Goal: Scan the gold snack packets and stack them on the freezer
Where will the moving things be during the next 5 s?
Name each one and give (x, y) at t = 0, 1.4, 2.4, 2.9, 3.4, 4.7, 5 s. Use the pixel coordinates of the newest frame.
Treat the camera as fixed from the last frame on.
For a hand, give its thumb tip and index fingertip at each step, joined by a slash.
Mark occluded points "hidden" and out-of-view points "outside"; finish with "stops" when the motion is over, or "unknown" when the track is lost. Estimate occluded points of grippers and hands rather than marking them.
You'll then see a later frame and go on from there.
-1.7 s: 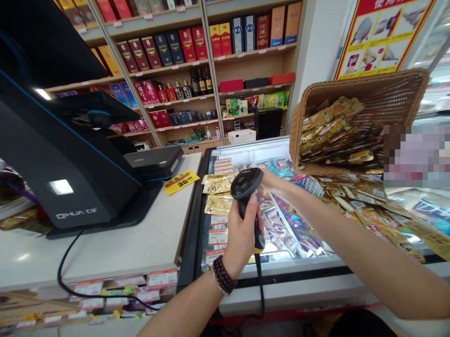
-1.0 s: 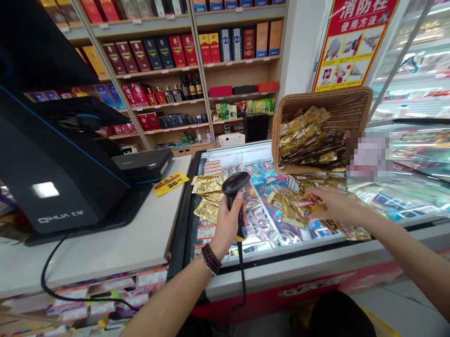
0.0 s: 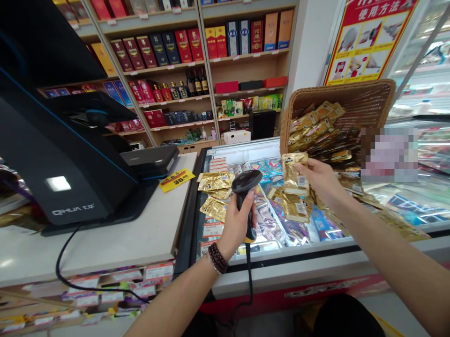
black handheld barcode scanner: (246, 188) (248, 194) (244, 189) (254, 193) (258, 196) (245, 189) (246, 189)
gold snack packet: (295, 174) (265, 173) (213, 216) stops
gold snack packet: hidden hidden (291, 196) (285, 178) (279, 173) (220, 195) (220, 195)
left hand: (256, 190)/(251, 199) (259, 192)/(252, 202) (254, 188)/(249, 200) (265, 196)/(259, 206) (267, 198)/(260, 209) (253, 191)/(252, 204) (255, 192)/(253, 201)
right hand: (294, 165)/(291, 165) (267, 179)/(274, 174) (290, 201)/(287, 180) (287, 175)/(298, 176) (282, 179)/(289, 174) unknown

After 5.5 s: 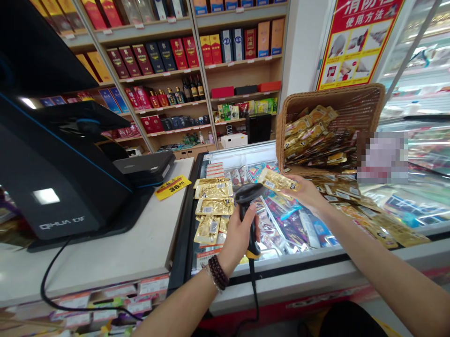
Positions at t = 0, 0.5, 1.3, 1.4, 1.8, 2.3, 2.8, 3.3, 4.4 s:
black handheld barcode scanner: (248, 200) (253, 203) (253, 203) (254, 203) (250, 201) (239, 198) (243, 198) (243, 199) (256, 203)
gold snack packet: (277, 182) (275, 183) (276, 184) (277, 184) (268, 186) (207, 201) stops
gold snack packet: hidden hidden hidden hidden hidden hidden hidden (329, 201) (265, 188)
left hand: (258, 201)/(253, 213) (263, 204)/(258, 215) (262, 206)/(257, 219) (263, 205)/(257, 218) (257, 206)/(256, 216) (249, 202)/(250, 213) (254, 202)/(252, 216) (254, 201)/(251, 215) (264, 206)/(261, 217)
right hand: (278, 191)/(281, 180) (279, 187)/(284, 176) (279, 188)/(282, 176) (279, 188)/(282, 176) (257, 188)/(261, 182) (245, 188)/(240, 191) (344, 195)/(341, 188) (354, 206)/(333, 207) (271, 187)/(273, 184)

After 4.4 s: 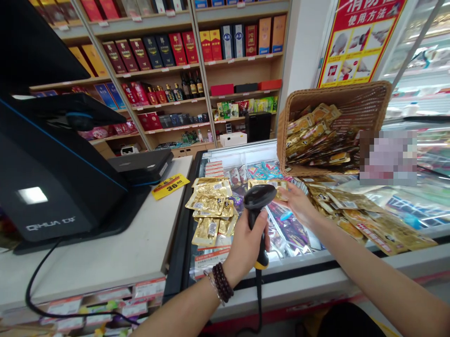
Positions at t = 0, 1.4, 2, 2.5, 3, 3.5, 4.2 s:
black handheld barcode scanner: (258, 204) (259, 206) (253, 202) (259, 202) (275, 198) (261, 202) (261, 204)
gold snack packet: (267, 188) (236, 187) (223, 190) stops
gold snack packet: hidden hidden hidden (355, 203) (330, 175) (272, 182) (278, 184)
left hand: (267, 208)/(264, 218) (268, 214)/(265, 227) (263, 210)/(260, 219) (271, 207)/(265, 219) (288, 201)/(280, 213) (273, 200)/(266, 213) (274, 204)/(266, 217)
right hand: (273, 186)/(275, 184) (256, 186)/(260, 189) (247, 193)/(248, 202) (349, 200)/(366, 193) (331, 176)/(338, 172) (274, 185)/(279, 177) (280, 184)/(283, 177)

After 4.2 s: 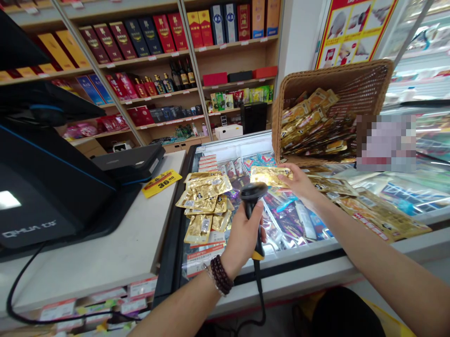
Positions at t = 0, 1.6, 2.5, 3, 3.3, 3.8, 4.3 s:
black handheld barcode scanner: (252, 198) (246, 194) (248, 197) (254, 202) (254, 201) (250, 198) (230, 195)
gold snack packet: (271, 176) (204, 187) (204, 187) (204, 187) (204, 187) (204, 187) hidden
gold snack packet: hidden (324, 180) (260, 175) (258, 177) (258, 177) (245, 171) (201, 179)
left hand: (265, 197)/(259, 212) (259, 199)/(256, 211) (260, 196)/(256, 208) (267, 202)/(260, 211) (266, 202)/(261, 213) (260, 202)/(257, 214) (241, 200)/(246, 216)
right hand: (274, 176)/(277, 169) (320, 184)/(322, 172) (256, 184)/(264, 174) (262, 184)/(266, 172) (262, 185)/(266, 172) (255, 179)/(258, 168) (206, 179)/(206, 168)

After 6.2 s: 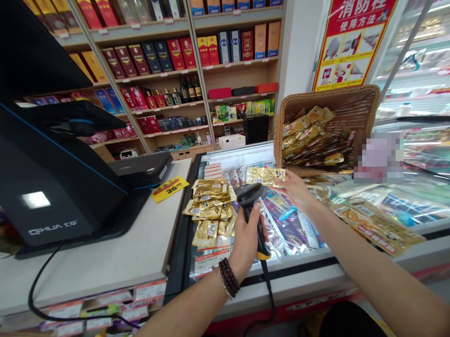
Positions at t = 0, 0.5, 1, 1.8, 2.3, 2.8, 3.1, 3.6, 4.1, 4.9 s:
black handheld barcode scanner: (249, 200) (253, 201) (254, 203) (251, 203) (249, 201) (254, 201) (254, 201) (255, 201) (262, 202) (261, 203)
gold snack packet: (266, 176) (268, 179) (268, 180) (238, 191) (216, 199) stops
gold snack packet: hidden hidden hidden hidden (319, 196) (323, 199) (326, 186) (272, 182) (268, 184) (269, 182)
left hand: (263, 200)/(258, 210) (266, 202)/(261, 213) (267, 202)/(262, 215) (261, 210)/(263, 225) (259, 207)/(261, 221) (266, 204)/(262, 215) (266, 203)/(262, 215) (267, 203)/(263, 214) (273, 205)/(268, 217) (272, 206)/(267, 217)

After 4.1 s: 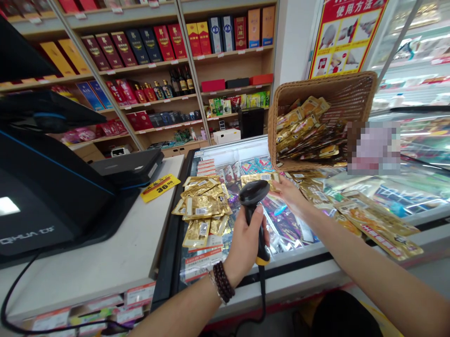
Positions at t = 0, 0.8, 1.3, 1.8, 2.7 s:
black handheld barcode scanner: (253, 199) (252, 201) (237, 201) (237, 199) (253, 200)
gold snack packet: (260, 181) (261, 178) (233, 192) (201, 208) (201, 208)
left hand: (264, 202)/(260, 215) (263, 204)/(260, 215) (245, 209)/(253, 220) (247, 203)/(250, 213) (265, 203)/(260, 214)

